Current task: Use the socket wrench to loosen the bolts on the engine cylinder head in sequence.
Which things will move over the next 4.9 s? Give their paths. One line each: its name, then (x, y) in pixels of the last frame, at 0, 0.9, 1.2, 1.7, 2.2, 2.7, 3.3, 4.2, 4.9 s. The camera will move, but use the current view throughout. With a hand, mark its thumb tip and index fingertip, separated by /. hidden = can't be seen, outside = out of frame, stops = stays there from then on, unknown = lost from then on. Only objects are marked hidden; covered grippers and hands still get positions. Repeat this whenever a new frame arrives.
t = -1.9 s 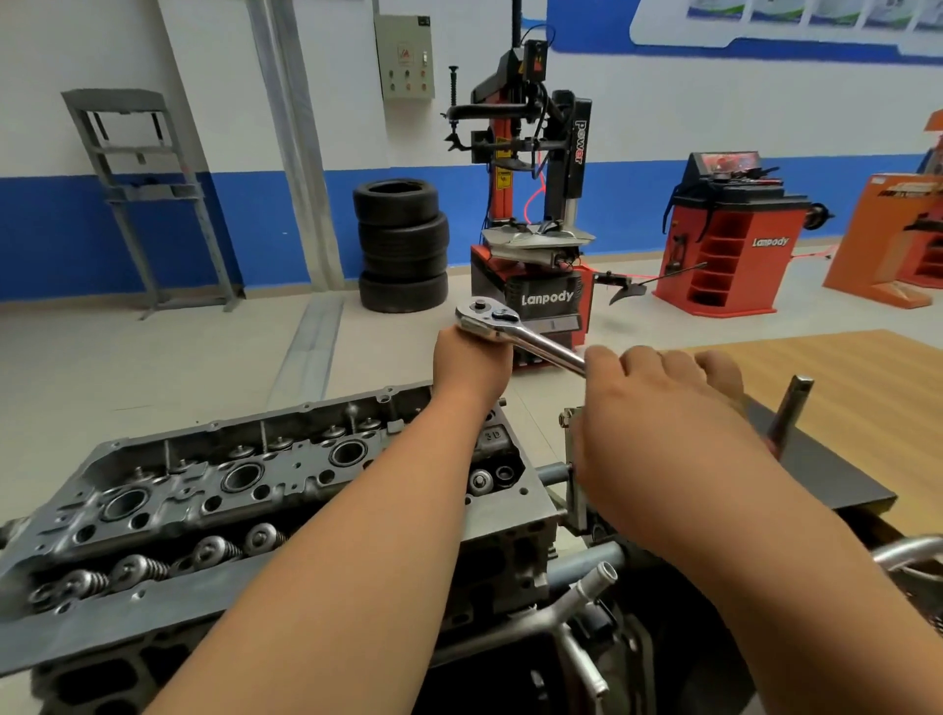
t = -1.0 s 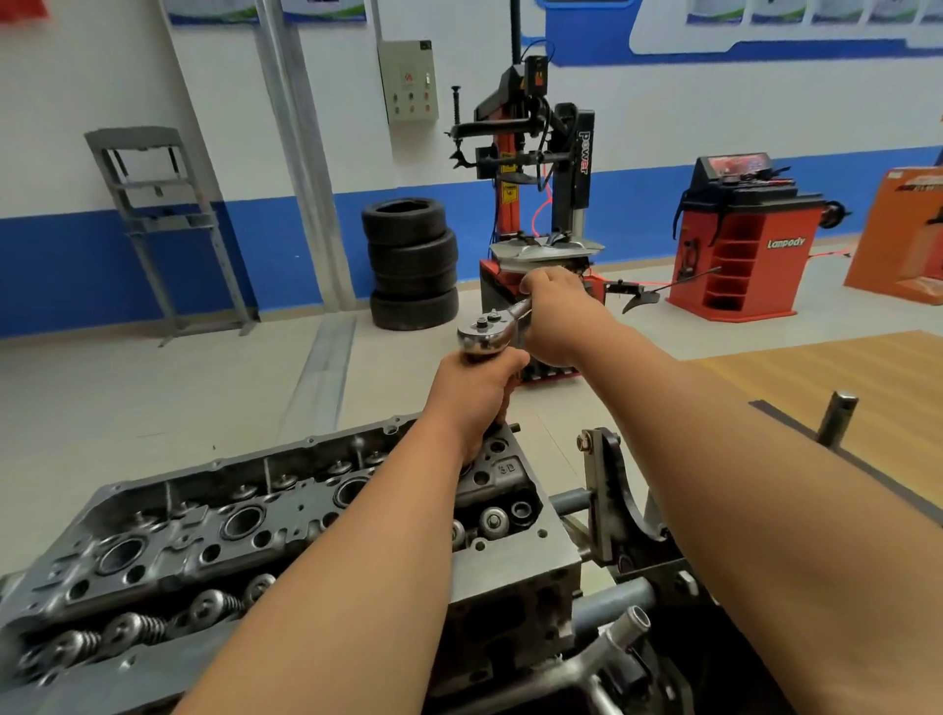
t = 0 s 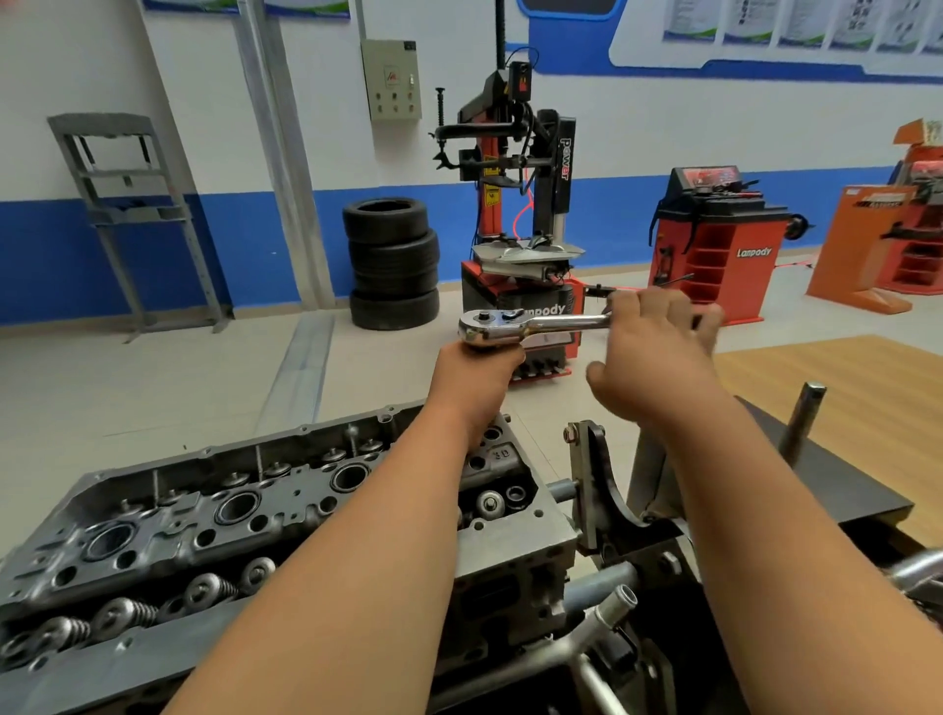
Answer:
ratchet socket wrench with red handle: (582, 321) (615, 349) (575, 384) (534, 305) (550, 308) (565, 399) (523, 300) (552, 403) (508, 297)
left hand: (518, 352)/(518, 360) (510, 352)/(509, 366) (482, 334)/(501, 340) (514, 349)/(512, 361) (513, 350)/(512, 365) (466, 335)/(486, 324) (514, 347)/(509, 361) (488, 340)/(497, 346) (505, 346)/(507, 358)
right hand: (595, 358)/(616, 292) (618, 368)/(639, 334) (561, 467)/(607, 370) (546, 315)/(544, 285) (578, 323)/(576, 284) (574, 522)/(623, 443) (534, 310)/(532, 276) (573, 561)/(607, 459) (528, 310)/(522, 269)

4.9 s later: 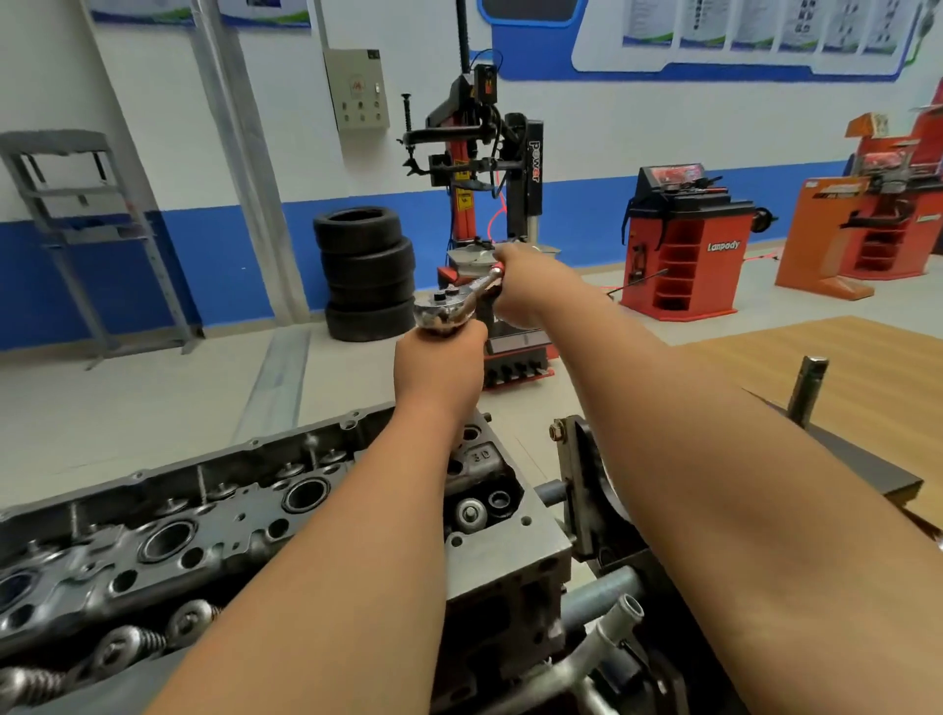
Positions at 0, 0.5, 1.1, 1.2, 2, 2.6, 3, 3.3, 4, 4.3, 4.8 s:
ratchet socket wrench with red handle: (480, 284) (561, 295) (585, 320) (562, 301) (575, 314) (561, 312) (451, 294) (525, 298) (546, 308) (450, 295) (546, 310)
left hand: (480, 336)/(482, 349) (479, 329)/(487, 347) (468, 340)/(484, 336) (486, 337)/(484, 350) (468, 337)/(479, 348) (475, 324)/(473, 336) (481, 342)/(483, 357) (474, 333)/(480, 351) (490, 343)/(497, 365) (486, 337)/(485, 349) (479, 335)/(489, 352)
right hand: (503, 300)/(496, 257) (593, 308)/(598, 273) (594, 354)/(617, 295) (575, 326)/(592, 272) (575, 341)/(596, 296) (562, 335)/(574, 292) (449, 311)/(432, 283) (545, 325)/(541, 282) (539, 313)/(559, 315) (446, 299)/(437, 288) (545, 327)/(564, 313)

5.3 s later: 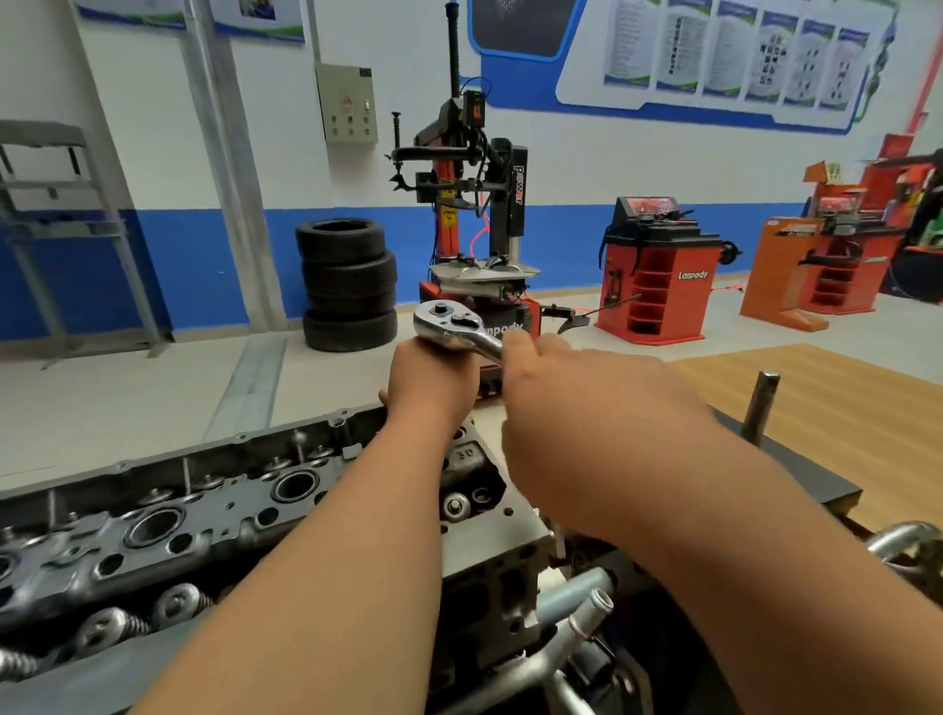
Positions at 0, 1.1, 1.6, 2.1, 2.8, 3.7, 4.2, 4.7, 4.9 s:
ratchet socket wrench with red handle: (494, 348) (546, 342) (532, 311) (455, 299) (558, 359) (544, 313) (536, 355) (442, 300) (473, 297)
left hand: (441, 348)/(455, 349) (444, 337)/(460, 344) (467, 341)/(476, 354) (469, 344)/(474, 354) (438, 340)/(456, 336) (474, 347)/(476, 360) (447, 336)/(461, 345) (466, 345)/(473, 351) (470, 348)/(472, 362)
right hand: (527, 410)/(505, 355) (550, 386)/(570, 319) (535, 351)/(546, 292) (457, 335)/(459, 275) (508, 435)/(546, 349) (540, 353)/(559, 300) (517, 424)/(543, 337) (445, 315)/(445, 285) (478, 329)/(478, 285)

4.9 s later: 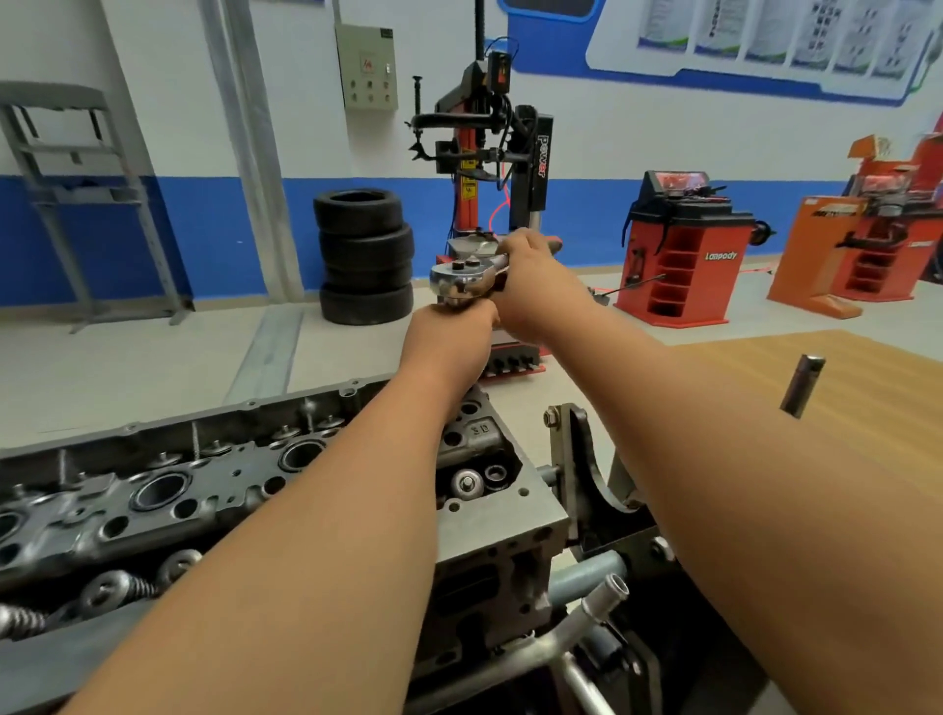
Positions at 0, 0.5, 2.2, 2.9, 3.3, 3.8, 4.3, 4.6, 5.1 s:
ratchet socket wrench with red handle: (494, 265) (501, 348) (533, 339) (536, 280) (495, 343) (526, 265) (550, 280) (490, 346) (546, 299)
left hand: (488, 319)/(490, 334) (458, 340)/(460, 338) (470, 328)/(483, 341) (478, 341)/(478, 342) (465, 341)/(470, 341) (479, 339)/(472, 341) (476, 337)/(466, 348) (457, 351)/(457, 366) (470, 344)/(468, 357)
right hand: (497, 300)/(499, 254) (499, 439)/(528, 400) (557, 376)/(612, 368) (579, 286)/(573, 288) (489, 423)/(560, 403) (566, 268)/(566, 266) (611, 284)/(588, 289) (503, 372)/(549, 382) (573, 306)/(599, 305)

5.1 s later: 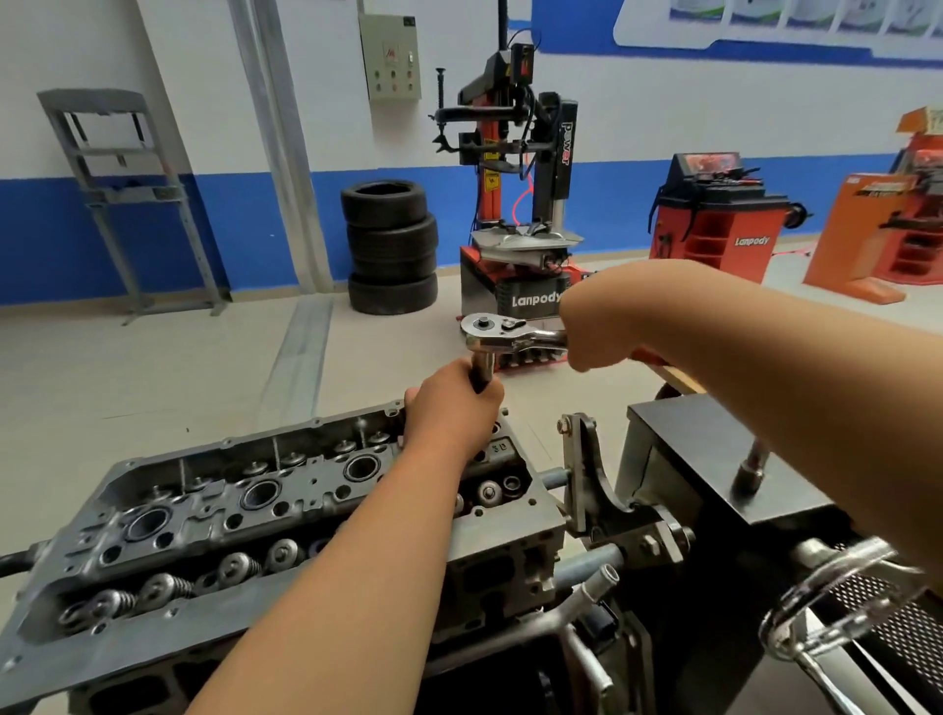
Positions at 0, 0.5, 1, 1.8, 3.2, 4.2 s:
ratchet socket wrench with red handle: (554, 339) (481, 306) (555, 350) (511, 305) (484, 308) (483, 371)
left hand: (490, 373)/(489, 384) (492, 373)/(486, 373) (497, 373)/(489, 376) (489, 372)/(485, 380) (490, 367)/(480, 376) (483, 376)/(479, 366)
right hand: (575, 347)/(597, 348) (503, 311)/(478, 285) (590, 385)/(580, 366) (561, 298)/(547, 302) (513, 303)/(504, 303) (502, 395)/(538, 404)

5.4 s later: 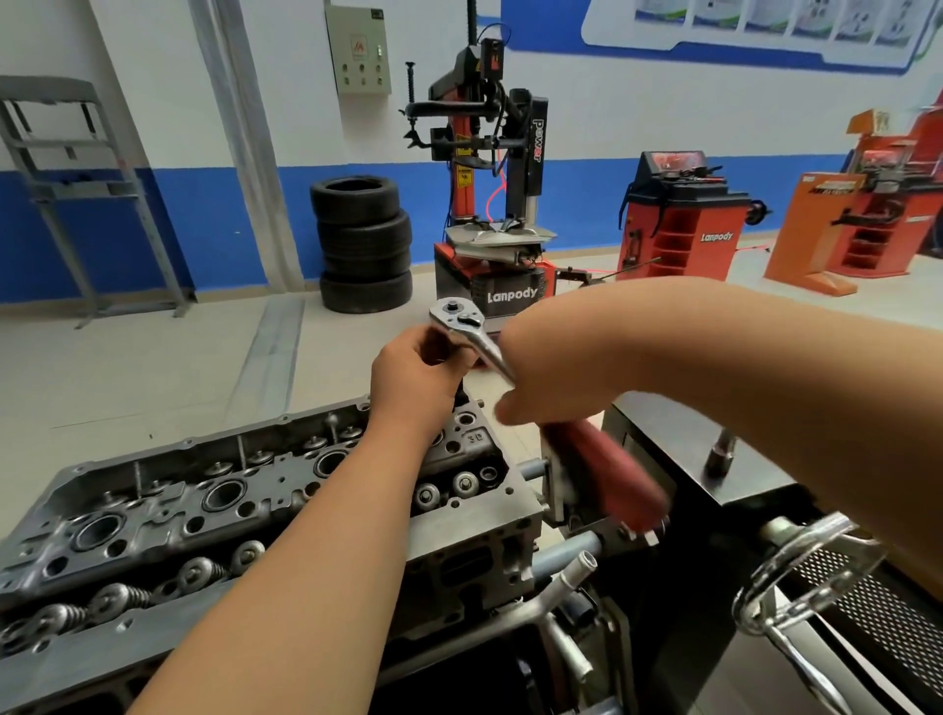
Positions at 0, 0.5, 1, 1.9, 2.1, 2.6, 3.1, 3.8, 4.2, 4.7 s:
ratchet socket wrench with red handle: (501, 366) (517, 301) (479, 300) (517, 315) (456, 296) (497, 297) (533, 375) (442, 295) (544, 328) (544, 322)
right hand: (499, 399)/(555, 402) (555, 287)/(552, 296) (496, 296)/(481, 279) (557, 318)/(517, 291) (485, 302)/(454, 279) (515, 325)/(501, 285) (479, 459)/(489, 358) (435, 324)/(423, 292) (529, 367)/(542, 309) (529, 346)/(538, 312)

